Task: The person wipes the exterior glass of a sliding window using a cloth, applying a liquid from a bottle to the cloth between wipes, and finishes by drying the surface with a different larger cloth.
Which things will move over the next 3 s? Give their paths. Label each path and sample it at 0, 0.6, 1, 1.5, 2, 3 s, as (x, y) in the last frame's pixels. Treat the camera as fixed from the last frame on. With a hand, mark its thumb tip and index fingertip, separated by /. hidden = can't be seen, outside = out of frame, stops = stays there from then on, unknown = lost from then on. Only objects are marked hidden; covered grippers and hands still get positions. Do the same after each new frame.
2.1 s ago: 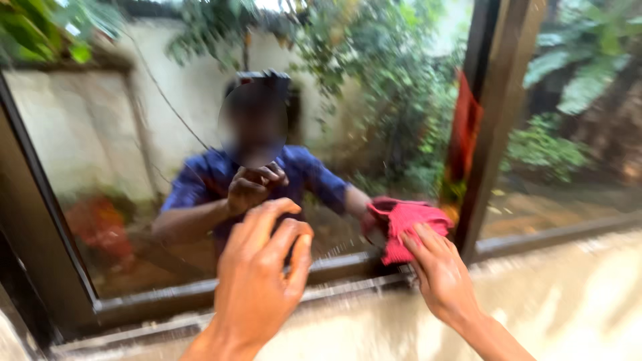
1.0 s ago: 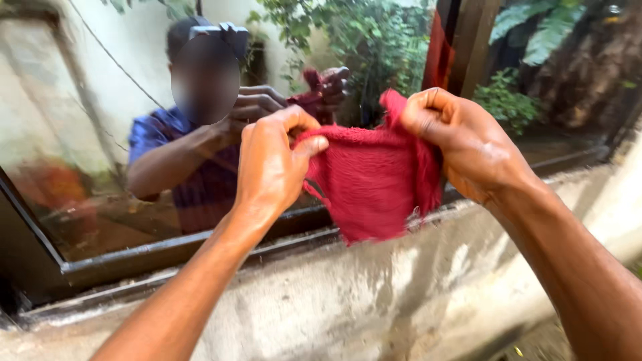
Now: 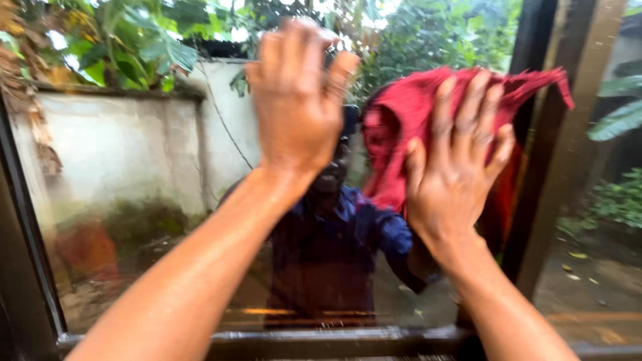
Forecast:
red frayed cloth: (431, 125) (338, 130) (312, 7) (28, 29) outside (32, 132)
left hand: (356, 55)/(331, 42) (172, 16)/outside outside outside outside outside
right hand: (411, 134)/(452, 80) (271, 163)/(303, 120) (241, 18)/(282, 27) (23, 70)/outside outside outside

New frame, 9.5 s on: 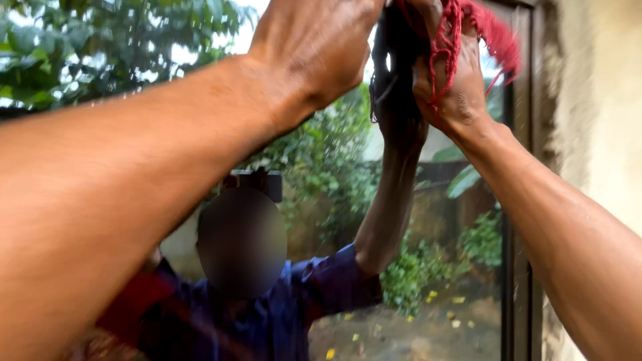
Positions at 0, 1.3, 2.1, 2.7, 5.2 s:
red frayed cloth: (471, 35) outside outside outside outside
left hand: (344, 32)/(363, 17) (473, 320)/(470, 294) outside outside unknown
right hand: (423, 56)/outside (515, 353)/outside outside outside outside

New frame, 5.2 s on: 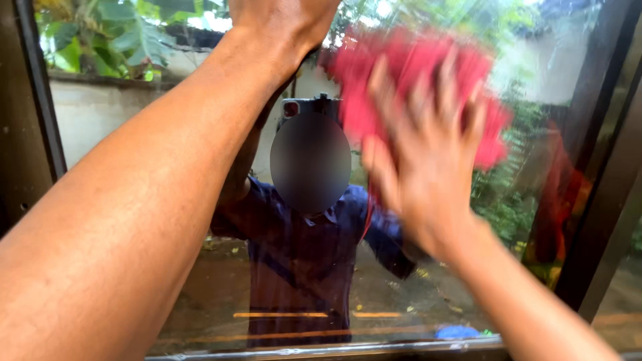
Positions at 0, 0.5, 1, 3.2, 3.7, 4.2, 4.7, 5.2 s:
red frayed cloth: (421, 90) (493, 28) (560, 39) outside (598, 255) (495, 312) (339, 319) (170, 327)
right hand: (368, 147)/(384, 85) (460, 12)/outside (511, 64)/(554, 7) (570, 91)/(610, 63) (539, 273)/(554, 256) (494, 339)/(490, 320) (323, 354)/(317, 337) outside/(149, 357)

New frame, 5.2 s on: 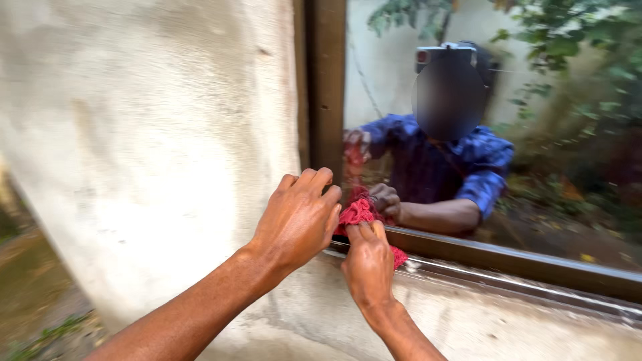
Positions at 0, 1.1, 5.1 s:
red frayed cloth: (361, 219) (306, 215) hidden
left hand: (338, 209)/(331, 204) (291, 160)/(286, 154) outside
right hand: (357, 250)/(348, 234) (295, 244)/(294, 221) unknown

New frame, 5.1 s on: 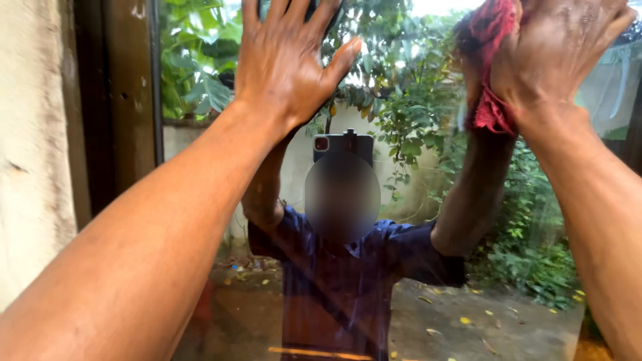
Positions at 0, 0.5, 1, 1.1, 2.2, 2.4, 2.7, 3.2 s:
red frayed cloth: hidden (384, 186) (461, 96) (476, 78) (359, 119) (357, 271) (501, 158) (375, 193)
left hand: (359, 42)/outside (356, 51)/outside (323, 58)/outside (315, 59)/outside (322, 88)/(307, 33) (320, 88)/(306, 41) (324, 92)/(307, 37) (313, 90)/(315, 35)

